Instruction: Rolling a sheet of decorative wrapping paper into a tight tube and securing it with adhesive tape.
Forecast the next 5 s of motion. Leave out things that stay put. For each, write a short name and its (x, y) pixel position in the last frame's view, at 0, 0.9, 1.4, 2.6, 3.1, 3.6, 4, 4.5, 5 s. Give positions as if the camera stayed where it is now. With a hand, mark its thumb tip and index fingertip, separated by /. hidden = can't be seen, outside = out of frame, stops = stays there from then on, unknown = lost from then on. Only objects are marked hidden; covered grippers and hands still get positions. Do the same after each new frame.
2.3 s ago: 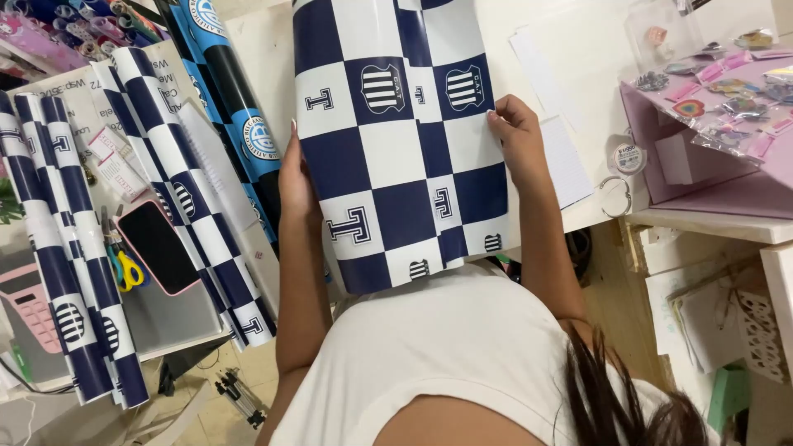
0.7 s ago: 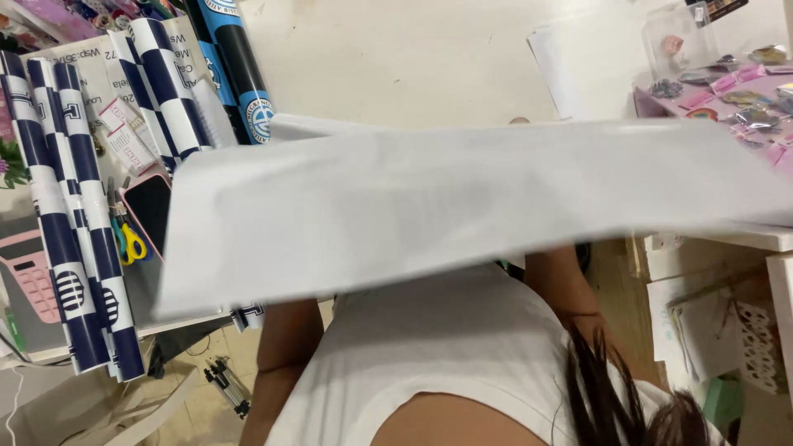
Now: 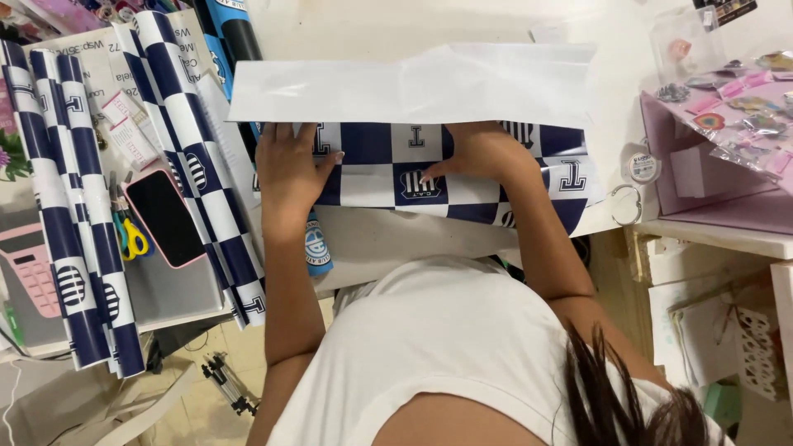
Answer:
navy and white checkered wrapping paper sheet: (415, 142) (429, 116) (435, 99) (399, 127) (411, 140) (460, 158) (457, 192) (459, 193) (430, 123)
left hand: (338, 154)/(315, 114) (303, 117)/(247, 97) (312, 116)/(296, 77) (246, 108)/(225, 77) (262, 56)/outside (337, 98)/(178, 123) (407, 98)/(436, 75) (423, 65)/(425, 71) outside
right hand: (425, 177)/(442, 132) (439, 126)/(455, 25) (449, 102)/(484, 2) (523, 84)/(499, 58) (598, 54)/(562, 22) (531, 76)/(504, 66) (471, 102)/(452, 98) (408, 143)/(431, 83) (398, 158)/(403, 75)

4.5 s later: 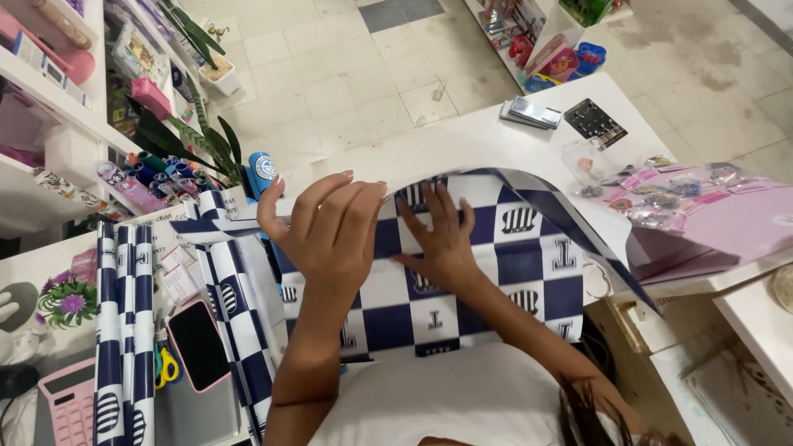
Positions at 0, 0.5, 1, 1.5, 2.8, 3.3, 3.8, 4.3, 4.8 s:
navy and white checkered wrapping paper sheet: (428, 266) (402, 226) (410, 251) (402, 250) (382, 245) (376, 222) (387, 239) (398, 235) (397, 227)
left hand: (381, 183)/(382, 185) (336, 109)/(331, 120) (351, 163)/(349, 171) (329, 160)/(324, 179) (250, 216)/(252, 221) (252, 212)/(253, 224) (263, 209)/(260, 216) (281, 220)/(274, 228) (266, 205)/(261, 211)
right hand: (393, 248)/(399, 203) (387, 261)/(381, 202) (457, 216)/(517, 169) (486, 168)/(498, 161) (477, 159)/(488, 142) (462, 112)/(468, 112) (470, 189)/(477, 184) (489, 145)/(498, 160) (497, 137)/(522, 156)

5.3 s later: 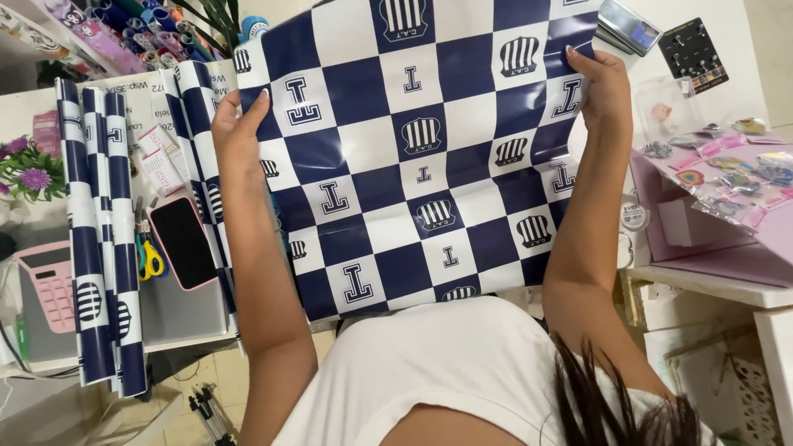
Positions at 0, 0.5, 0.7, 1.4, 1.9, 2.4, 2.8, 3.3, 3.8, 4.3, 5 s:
navy and white checkered wrapping paper sheet: (419, 149) (423, 171) (428, 173) (438, 187) (435, 157) (428, 159) (416, 148) (406, 128) (438, 146) (360, 162) (366, 148)
left hand: (266, 93)/(257, 90) (258, 102)/(224, 72) (248, 96)/(248, 82) (384, 135)/(375, 116) (311, 76)/(310, 79) (238, 65)/(243, 63) (328, 86)/(323, 90) (292, 89)/(303, 100) (374, 162)/(328, 138) (239, 30)/outside outside/(192, 27)
right hand: (564, 50)/(600, 80) (589, 38)/(587, 62) (600, 35)/(605, 71) (602, 26)/(588, 45) (534, 126)/(602, 109) (536, 158)/(578, 150) (547, 150)/(515, 135) (509, 104)/(509, 89) (487, 44)/(472, 61) (421, 96)/(411, 101) (462, 198)/(533, 163)

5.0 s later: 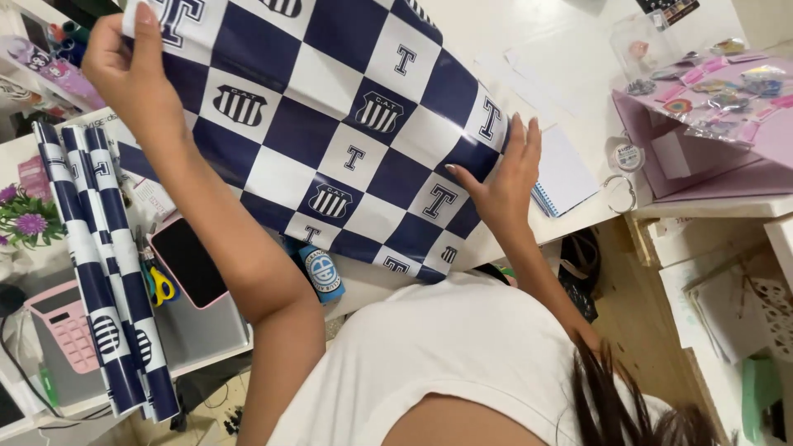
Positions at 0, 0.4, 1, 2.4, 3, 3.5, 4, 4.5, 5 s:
navy and white checkered wrapping paper sheet: (347, 130) (328, 132) (353, 155) (362, 125) (366, 154) (363, 172) (384, 179) (386, 142) (384, 138)
left hand: (140, 6)/(153, 36) (108, 51)/(110, 111) (199, 176)/(191, 181) (189, 107)/(192, 123) (157, 127)/(155, 178) (111, 157)/(123, 181) (155, 142)/(160, 178) (237, 159)/(231, 154) (248, 167)/(233, 157)
right hand: (452, 165)/(516, 117) (470, 128)/(501, 89) (481, 118)/(499, 94) (521, 57)/(522, 58) (528, 100)/(557, 103) (574, 62)/(578, 66) (582, 41)/(589, 55) (515, 64)/(544, 49) (434, 198)/(412, 159)

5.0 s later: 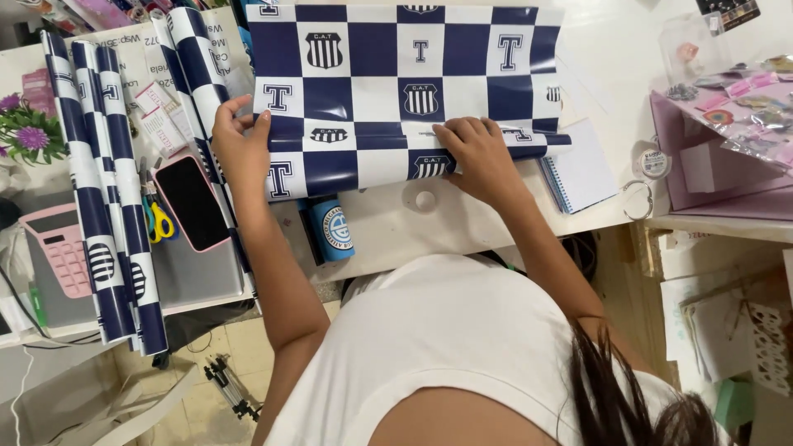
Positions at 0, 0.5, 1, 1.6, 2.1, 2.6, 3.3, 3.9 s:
navy and white checkered wrapping paper sheet: (409, 105) (423, 102) (412, 131) (410, 133) (412, 135) (416, 145) (426, 144) (434, 153)
left hand: (264, 114)/(250, 100) (405, 138)/(417, 119) (404, 152)/(405, 163) (397, 152)/(403, 163) (397, 159)/(401, 162) (400, 166)/(406, 161) (413, 165)/(407, 163) (418, 177)/(404, 173)
right hand: (450, 176)/(435, 132) (476, 130)/(465, 127) (442, 170)/(432, 157) (441, 159)/(440, 164) (439, 146)/(435, 149) (443, 161)/(438, 153) (451, 154)/(446, 156) (443, 149)/(441, 147)

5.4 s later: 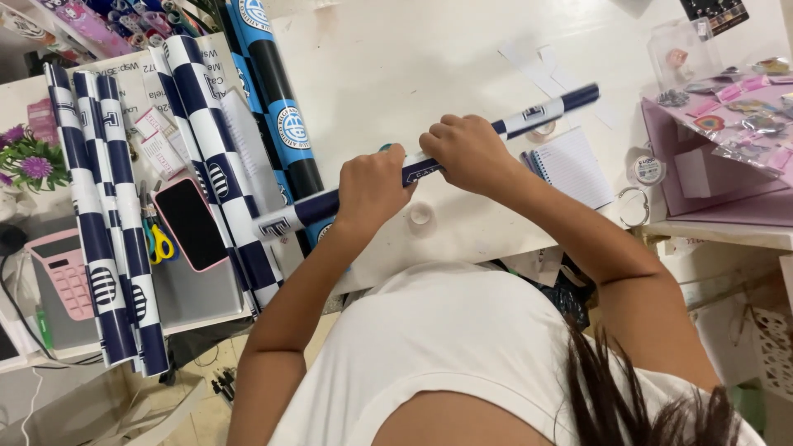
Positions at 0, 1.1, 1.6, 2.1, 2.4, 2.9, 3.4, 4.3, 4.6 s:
navy and white checkered wrapping paper sheet: (425, 164) (410, 182) (415, 186) (415, 184) (415, 184) (446, 166) (438, 163) (459, 151) (453, 164)
left hand: (404, 173)/(393, 177) (388, 180)/(390, 192) (392, 178)/(393, 192) (403, 179)/(397, 189) (408, 180)/(398, 190) (409, 152)/(392, 168) (443, 179)/(426, 163) (426, 155)/(406, 157) (466, 176)/(438, 164)
right hand: (443, 156)/(438, 154) (437, 180)/(441, 184) (439, 187)/(440, 186) (447, 179)/(444, 173) (451, 176)/(448, 172) (500, 172)/(492, 164) (474, 173)/(477, 170) (501, 152)/(499, 141) (484, 172)/(483, 154)

